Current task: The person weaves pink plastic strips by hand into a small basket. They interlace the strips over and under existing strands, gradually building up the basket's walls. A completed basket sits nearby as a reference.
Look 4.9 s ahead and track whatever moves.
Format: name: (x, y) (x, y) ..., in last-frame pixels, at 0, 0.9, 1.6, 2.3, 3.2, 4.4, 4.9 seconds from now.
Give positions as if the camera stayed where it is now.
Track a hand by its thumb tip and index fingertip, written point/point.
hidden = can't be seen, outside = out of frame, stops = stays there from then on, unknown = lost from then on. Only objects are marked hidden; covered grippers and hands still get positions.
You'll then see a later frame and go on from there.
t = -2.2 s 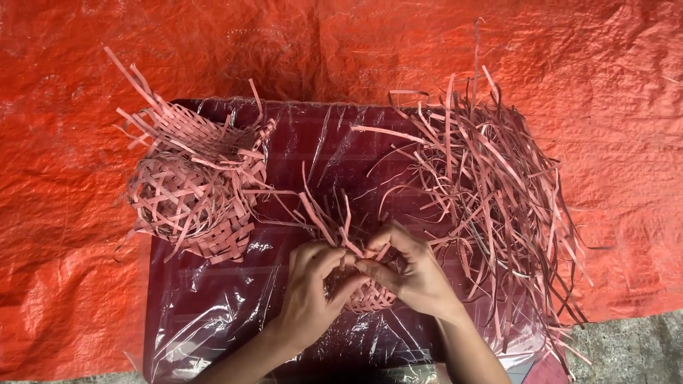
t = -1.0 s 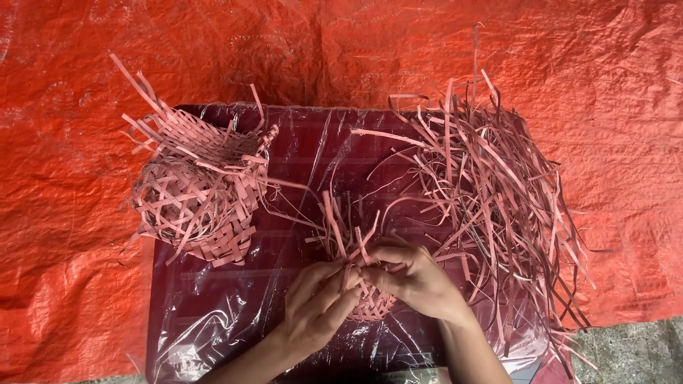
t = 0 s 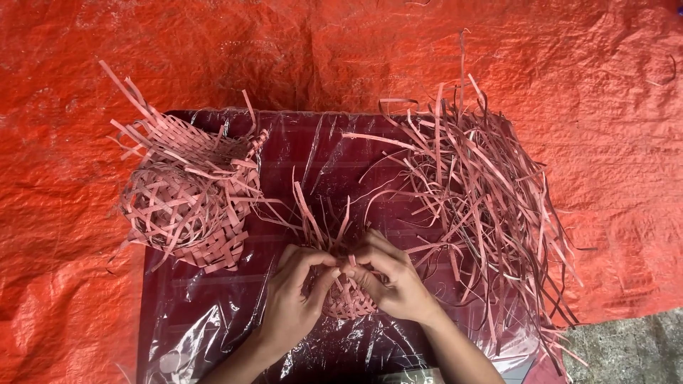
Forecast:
small partly woven pink basket: (344, 282) (348, 278) (351, 282) (355, 281) (360, 268) (342, 276) (339, 278)
left hand: (334, 272)/(331, 262) (353, 286)/(337, 255) (347, 281)/(357, 265) (352, 283)/(361, 267) (369, 339)/(358, 254) (340, 278)/(337, 267) (340, 276)/(340, 269)
right hand: (352, 271)/(345, 269) (350, 266)/(348, 253) (362, 260)/(357, 253) (358, 258)/(354, 250) (379, 264)/(367, 246) (351, 268)/(344, 262) (351, 272)/(349, 268)

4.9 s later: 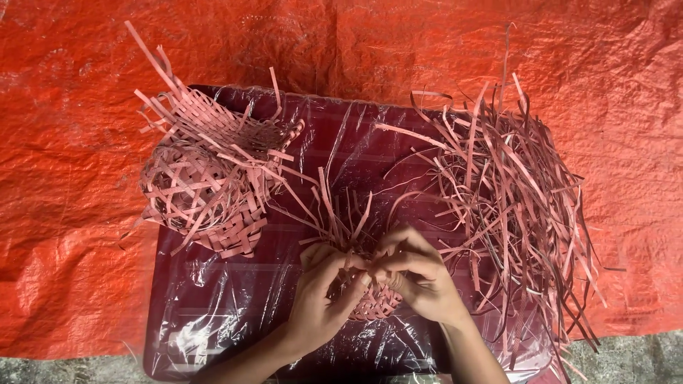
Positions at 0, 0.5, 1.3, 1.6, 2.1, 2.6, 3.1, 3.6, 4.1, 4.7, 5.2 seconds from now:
small partly woven pink basket: (363, 282) (357, 282) (353, 278) (358, 275) (354, 277) (352, 274) (346, 278) (347, 277) (350, 277) (359, 281) (363, 283)
left hand: (365, 279)/(363, 272) (350, 271)/(342, 256) (360, 275)/(355, 268) (359, 274)/(356, 264) (356, 270)/(359, 265) (353, 267)/(350, 265) (350, 273)/(344, 274) (348, 272)/(349, 269) (361, 275)/(351, 264) (363, 286)/(355, 285) (364, 289)/(361, 287)
right hand: (376, 276)/(376, 273) (374, 330)/(373, 336) (374, 272)/(375, 244) (383, 269)/(375, 253) (387, 273)/(368, 272) (370, 272)/(373, 264) (358, 273)/(364, 255) (369, 270)/(374, 272) (371, 269)/(372, 274) (378, 280)/(364, 257) (390, 284)/(374, 275)

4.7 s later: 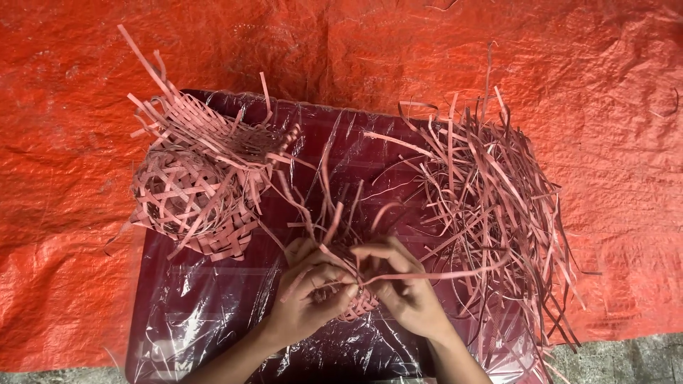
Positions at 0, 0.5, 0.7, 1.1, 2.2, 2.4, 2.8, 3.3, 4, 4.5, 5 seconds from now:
small partly woven pink basket: (350, 284) (354, 286) (352, 284) (349, 283) (350, 279) (351, 278) (350, 281) (347, 284) (348, 278) stops
left hand: (354, 288)/(346, 287) (355, 292)/(352, 289) (359, 287)/(354, 282) (358, 286)/(351, 276) (351, 279)/(351, 278) (352, 278)/(352, 278) (358, 285)/(350, 272) (349, 277)/(347, 279) (348, 274)/(351, 266) (341, 268)/(341, 265) (346, 276)/(349, 267)
right hand: (369, 282)/(355, 259) (380, 287)/(365, 277) (375, 283)/(362, 273) (361, 279)/(362, 277) (365, 273)/(362, 270) (364, 277)/(361, 269) (362, 278)/(361, 271) (359, 278)/(360, 273) (359, 276)/(368, 270) (363, 279)/(364, 271) (367, 269)/(372, 253)

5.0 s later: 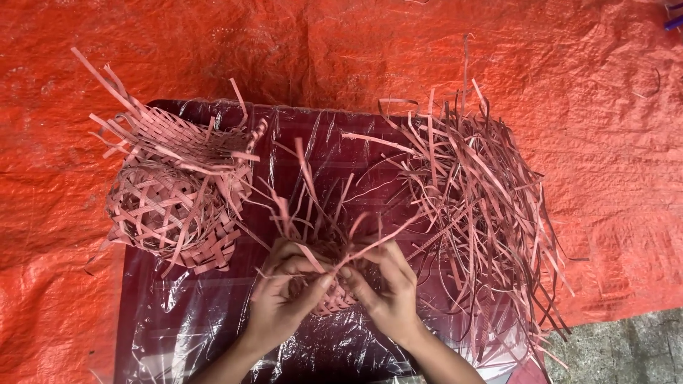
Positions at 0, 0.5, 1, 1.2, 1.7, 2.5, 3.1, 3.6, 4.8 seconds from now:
small partly woven pink basket: (329, 277) (331, 279) (335, 275) (332, 271) (339, 272) (335, 268) stops
left hand: (327, 280)/(330, 271) (332, 286)/(331, 274) (324, 282)/(332, 274) (325, 279)/(328, 274) (328, 276)/(330, 248) (353, 286)/(331, 264) (346, 281)/(329, 253) (337, 275)/(330, 256) (319, 265)/(321, 259)
right hand: (350, 271)/(353, 254) (343, 280)/(345, 270) (346, 276)/(349, 270) (345, 275)/(349, 270) (352, 271)/(354, 263) (356, 261)/(360, 244) (347, 272)/(347, 254) (350, 281)/(355, 267) (351, 266)/(351, 248)

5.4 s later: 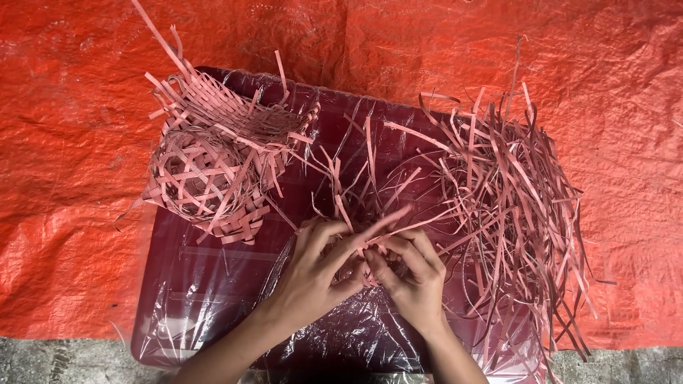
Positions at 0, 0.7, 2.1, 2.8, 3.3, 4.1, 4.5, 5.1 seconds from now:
small partly woven pink basket: (363, 254) (366, 254) (367, 257) (367, 260) (371, 259) (364, 267) (365, 269) (369, 255)
left hand: (364, 271)/(362, 245) (359, 266)/(375, 242) (374, 275)/(362, 245) (371, 275)/(370, 253) (365, 290)/(365, 235) (359, 298)/(360, 244) (364, 302)/(359, 248) (339, 257)/(357, 229)
right hand: (371, 256)/(378, 238) (374, 258)/(381, 239) (387, 249)/(395, 236) (388, 266)/(383, 245) (406, 258)/(399, 243) (400, 264)/(394, 248) (400, 266)/(393, 251) (398, 257)/(397, 222)

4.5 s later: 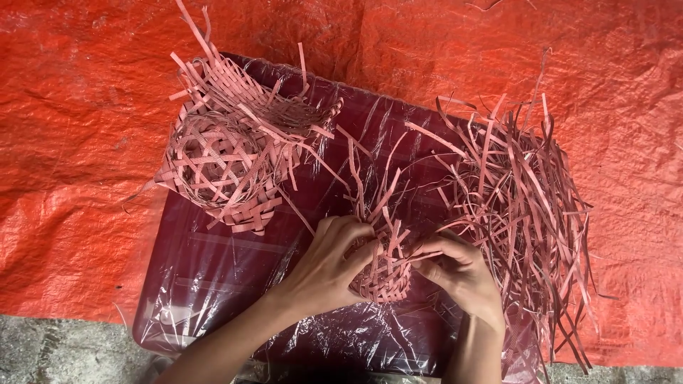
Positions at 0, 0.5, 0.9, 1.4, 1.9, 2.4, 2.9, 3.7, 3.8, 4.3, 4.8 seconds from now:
small partly woven pink basket: (380, 269) (385, 255) (386, 259) (383, 262) (380, 262) (369, 254) (373, 256) stops
left hand: (374, 302)/(376, 247) (353, 255)/(376, 228) (342, 251)/(380, 231) (384, 292)/(377, 248) (375, 269)/(381, 242) (355, 252)/(367, 240) (362, 266)/(389, 248) (361, 258)/(380, 252) (366, 260)/(378, 253) (365, 261)/(375, 254) (370, 257)/(372, 243)
right hand: (415, 268)/(410, 253) (414, 258)/(417, 224) (422, 258)/(424, 242) (408, 265)/(407, 257) (390, 270)/(397, 252) (381, 265)/(395, 251) (383, 266)/(389, 263) (386, 258)/(403, 246) (388, 262)/(405, 251) (385, 271)/(390, 261) (377, 269)/(383, 263)

